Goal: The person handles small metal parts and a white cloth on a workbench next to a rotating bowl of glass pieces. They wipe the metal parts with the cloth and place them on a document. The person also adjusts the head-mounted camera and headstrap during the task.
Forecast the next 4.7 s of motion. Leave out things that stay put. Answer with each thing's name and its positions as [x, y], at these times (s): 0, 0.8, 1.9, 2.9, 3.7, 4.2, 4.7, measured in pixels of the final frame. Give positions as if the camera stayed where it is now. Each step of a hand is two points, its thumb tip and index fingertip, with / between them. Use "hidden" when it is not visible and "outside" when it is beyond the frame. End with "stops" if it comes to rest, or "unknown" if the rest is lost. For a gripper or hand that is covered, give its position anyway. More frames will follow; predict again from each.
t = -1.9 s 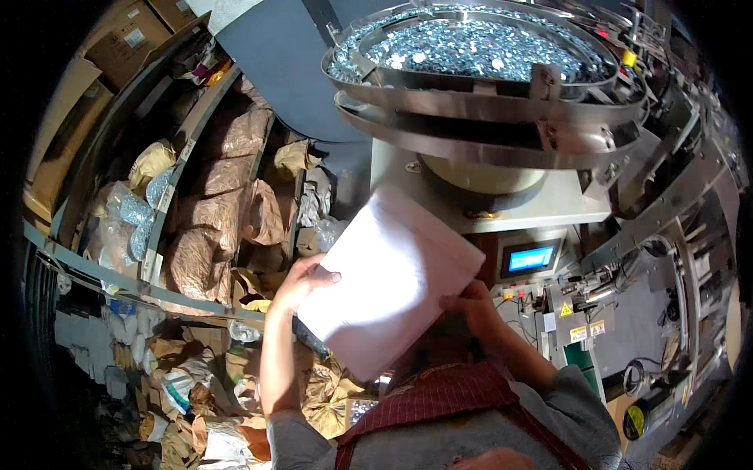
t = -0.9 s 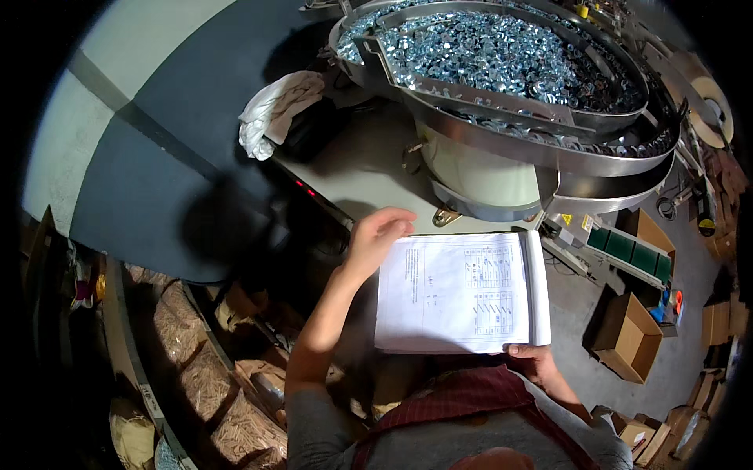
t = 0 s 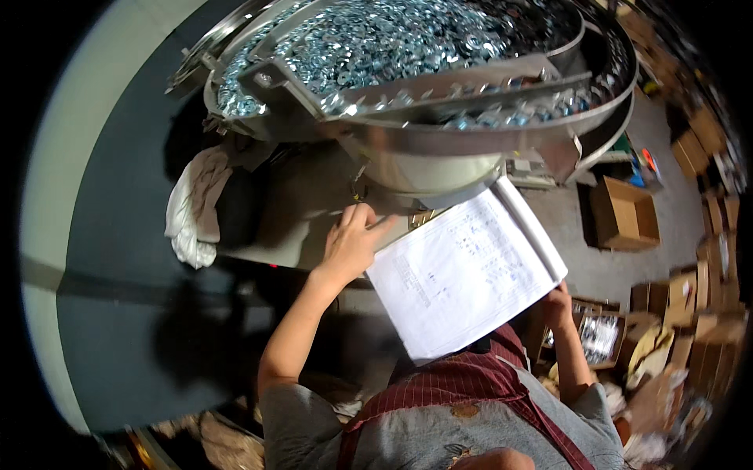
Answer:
white paper document pad: [466, 270] [464, 269] [384, 293] [325, 250] [314, 238] [297, 241] [297, 241]
white cloth: [195, 207] [195, 207] [195, 207] [195, 207] [195, 202] [191, 198] [167, 158]
black toolbox lid: [235, 209] [235, 209] [235, 209] [235, 209] [225, 233] [227, 229] [218, 143]
left hand: [365, 239]/[397, 221] [299, 296]/[297, 285] [347, 307]/[353, 287] [287, 261]/[292, 261] [207, 245]/[193, 221] [205, 235]/[192, 212] [185, 157]/[180, 140]
right hand: [546, 295]/[540, 268] [520, 289]/[517, 275] [448, 287]/[438, 266] [398, 280]/[401, 252] [340, 231]/[327, 216] [308, 230]/[299, 221] [237, 232]/[232, 223]

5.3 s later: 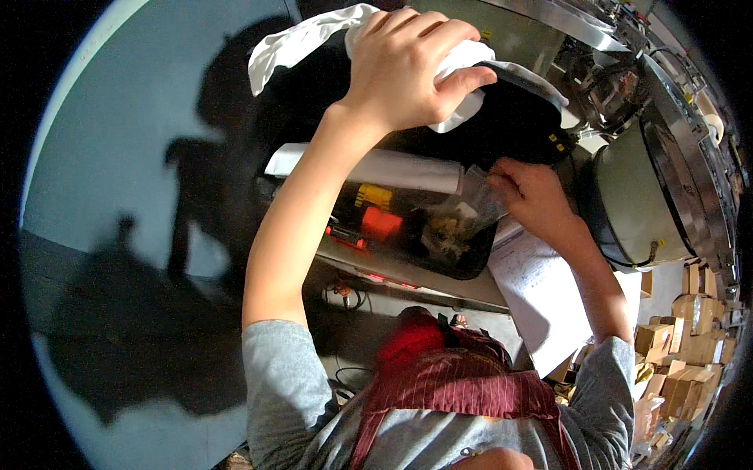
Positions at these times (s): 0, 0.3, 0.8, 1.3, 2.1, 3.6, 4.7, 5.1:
white cloth: [365, 49] [368, 47] [369, 47] [404, 165] [391, 176] stops
black toolbox lid: [494, 100] [498, 97] [499, 99] [430, 246] [459, 223] stops
small clear plastic bag: [461, 214] [467, 211] [532, 219] [583, 302] [565, 324] [582, 289] [579, 302] [578, 302]
bunch of small brass pieces: [445, 227] [451, 225] [504, 222] [569, 300] hidden [551, 279] [556, 287] [556, 293]
left hand: [493, 76]/[472, 42] [492, 68]/[470, 37] [498, 68]/[471, 39] [426, 245]/[412, 185] [569, 315]/[558, 320] [528, 295]/[535, 275] [561, 300]/[563, 295] [559, 287]/[567, 285]
right hand: [495, 183]/[497, 179] [494, 178]/[499, 177] [566, 208]/[553, 197] [603, 296]/[600, 301] [569, 320]/[569, 326] [613, 286]/[605, 280] [608, 297]/[607, 294] [606, 297]/[606, 293]

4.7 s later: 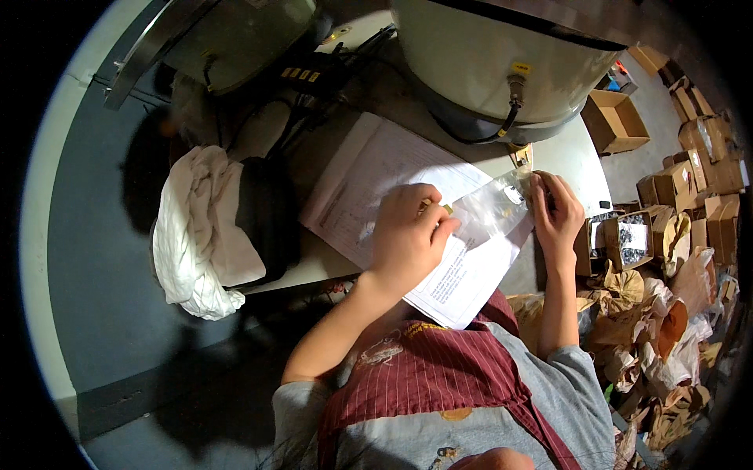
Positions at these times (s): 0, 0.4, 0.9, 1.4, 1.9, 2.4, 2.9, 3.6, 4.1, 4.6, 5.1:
bunch of small brass pieces: [438, 210] [445, 216] [448, 223] [443, 224] [426, 214] stops
left hand: [451, 223]/[443, 218] [440, 209]/[445, 202] [445, 215]/[445, 211] [438, 215]/[437, 209] [404, 205]/[404, 196] [422, 223]/[425, 213] [408, 229]/[411, 217] [404, 216]/[406, 205] [430, 205]/[432, 191] [432, 206]/[432, 192] [417, 203]/[419, 196]

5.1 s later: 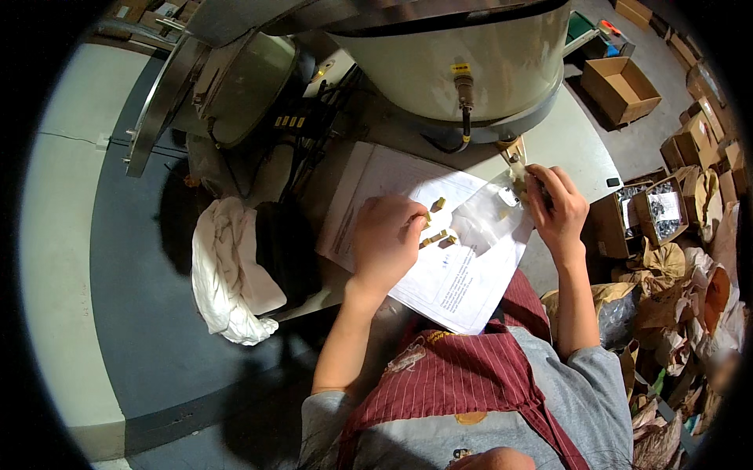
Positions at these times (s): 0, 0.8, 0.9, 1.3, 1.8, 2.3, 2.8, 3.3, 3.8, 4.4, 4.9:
small clear plastic bag: [488, 216] [489, 216] [489, 215] [488, 216] [489, 215] [490, 215] [491, 213] [481, 215] [428, 242] [366, 246] [383, 230]
bunch of small brass pieces: [437, 227] [437, 227] [437, 227] [437, 227] [437, 227] [437, 227] [437, 227] [437, 227] [426, 224] [414, 221] [368, 235]
left hand: [418, 219]/[419, 212] [413, 240]/[414, 231] [416, 241]/[417, 233] [407, 242]/[412, 236] [412, 225]/[411, 215] [399, 234]/[393, 219] [396, 206]/[393, 192] [401, 247]/[399, 228] [471, 254]/[402, 200] [387, 242]/[362, 230] [403, 227]/[389, 212]
right hand: [531, 180]/[532, 169] [529, 181]/[533, 171] [529, 182]/[532, 171] [530, 181]/[532, 171] [534, 179]/[534, 168] [533, 181]/[534, 170] [535, 179]/[534, 168] [492, 223]/[502, 188] [452, 222]/[454, 219] [444, 238]/[432, 210] [375, 234]/[366, 214]

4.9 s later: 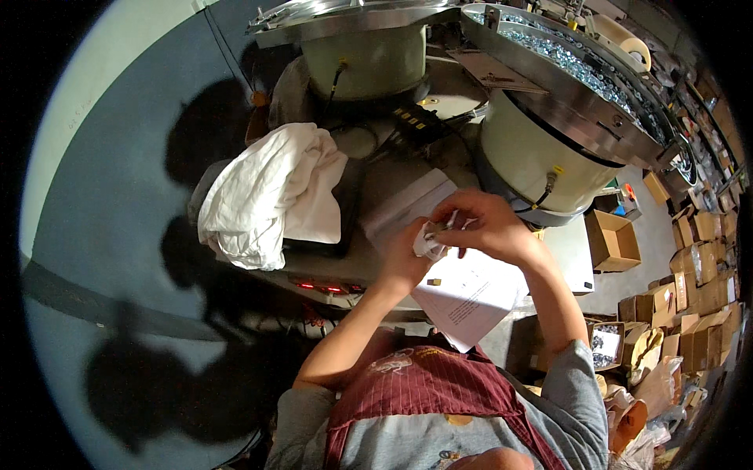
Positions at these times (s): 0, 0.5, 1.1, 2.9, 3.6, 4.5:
white cloth: [268, 194] [268, 194] [268, 194] [237, 132] [229, 124] [207, 121]
black toolbox lid: [334, 223] [334, 223] [334, 223] [318, 133] [337, 109] [337, 115]
small clear plastic bag: [428, 240] [412, 237] [413, 241] [321, 228] [332, 217] hidden
bunch of small brass pieces: [434, 233] [413, 243] [413, 246] hidden [316, 224] hidden
left hand: [445, 246]/[441, 229] [429, 247]/[424, 232] [427, 247]/[421, 231] [310, 145]/[301, 112] [326, 123]/[306, 100] [326, 146]/[307, 113]
right hand: [442, 234]/[439, 218] [447, 256]/[454, 241] [440, 286]/[443, 269] [337, 215]/[334, 208] [348, 183]/[349, 177] [320, 240]/[319, 223]

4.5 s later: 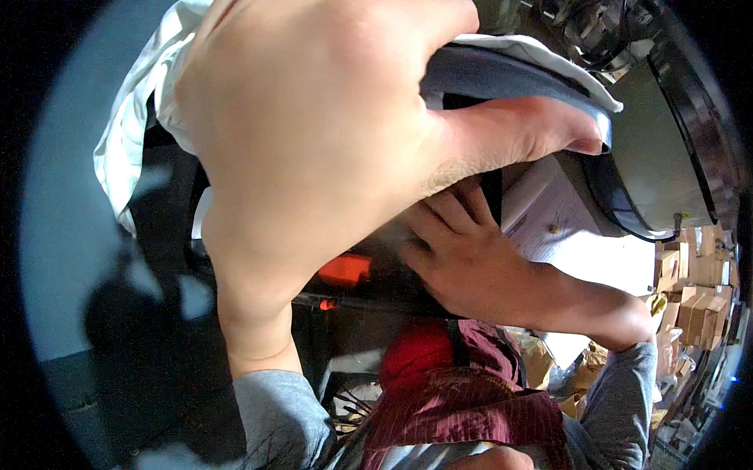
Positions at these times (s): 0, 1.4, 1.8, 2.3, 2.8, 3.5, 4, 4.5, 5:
white paper document pad: [565, 241] [565, 241] [565, 241] [565, 241] [565, 241] [565, 241] [565, 241] [548, 265] [543, 272]
white cloth: [159, 88] [326, 19] [324, 27] [312, 26] [359, 34] [223, 42] [341, 118] [316, 205] [316, 205]
black toolbox lid: [500, 80] [455, 77] [443, 86] [459, 77] [468, 84] [474, 87] [423, 208] [470, 247] [470, 247]
small clear plastic bag: hidden [400, 276] [420, 262] [420, 262] [405, 278] [404, 267] [404, 267] hidden hidden
small black hex key: hidden hidden hidden hidden hidden hidden hidden [585, 312] [573, 331]
left hand: [534, 174]/[474, 68] [485, 96]/outside [493, 121]/outside [520, 126]/outside [534, 106]/outside [511, 113]/[428, 8] [469, 254]/[407, 143] [535, 220]/[541, 207] [465, 319]/[475, 324]
right hand: [421, 273]/[414, 245] [426, 327]/[406, 293] [478, 335]/[468, 297] [444, 314]/[463, 255] [438, 341]/[445, 298] [439, 255]/[430, 235] [604, 317]/[604, 309] [587, 319]/[581, 321] [577, 338]/[574, 343]

